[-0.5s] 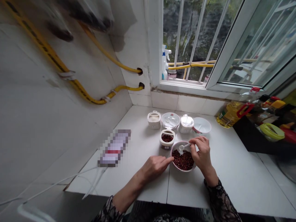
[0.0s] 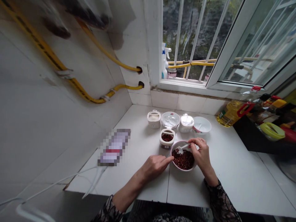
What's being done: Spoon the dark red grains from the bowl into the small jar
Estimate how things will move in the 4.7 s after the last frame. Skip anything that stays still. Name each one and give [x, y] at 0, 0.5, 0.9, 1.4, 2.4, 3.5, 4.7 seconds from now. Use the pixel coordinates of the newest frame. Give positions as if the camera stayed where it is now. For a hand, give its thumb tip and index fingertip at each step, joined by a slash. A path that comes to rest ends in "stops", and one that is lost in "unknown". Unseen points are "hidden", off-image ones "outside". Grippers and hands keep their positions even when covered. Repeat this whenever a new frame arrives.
small white plastic spoon: [183, 147] [183, 148] [183, 147] [175, 138] [184, 148] [184, 147] [174, 138]
right hand: [192, 143]/[187, 144] [191, 144]/[186, 145] [191, 143]/[188, 144] [187, 142]/[180, 140] [193, 143]/[189, 144] [191, 143]/[187, 145] [185, 141]/[178, 139]

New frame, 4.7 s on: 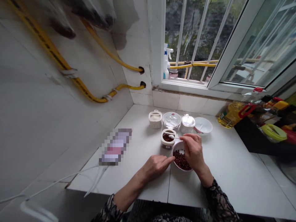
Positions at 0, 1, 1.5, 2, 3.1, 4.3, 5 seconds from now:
small white plastic spoon: [176, 138] [184, 148] [184, 149] [176, 136] [182, 150] [175, 138] [182, 150]
right hand: [186, 141]/[179, 139] [193, 144]/[189, 145] [193, 143]/[190, 144] [187, 139]/[182, 138] [188, 146]/[184, 147] [185, 143]/[178, 141] [188, 146]/[184, 147]

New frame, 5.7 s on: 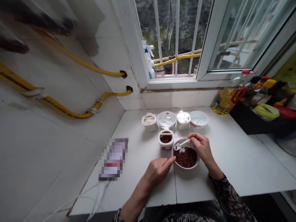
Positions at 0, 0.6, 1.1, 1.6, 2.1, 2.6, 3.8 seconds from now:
small white plastic spoon: [182, 144] [177, 136] [182, 149] [183, 147] [182, 142] [177, 137] [183, 145]
right hand: [191, 137]/[188, 139] [189, 137]/[183, 136] [187, 143]/[183, 146] [190, 140]/[186, 142] [190, 135]/[187, 137] [188, 138]/[181, 138] [191, 137]/[188, 140]

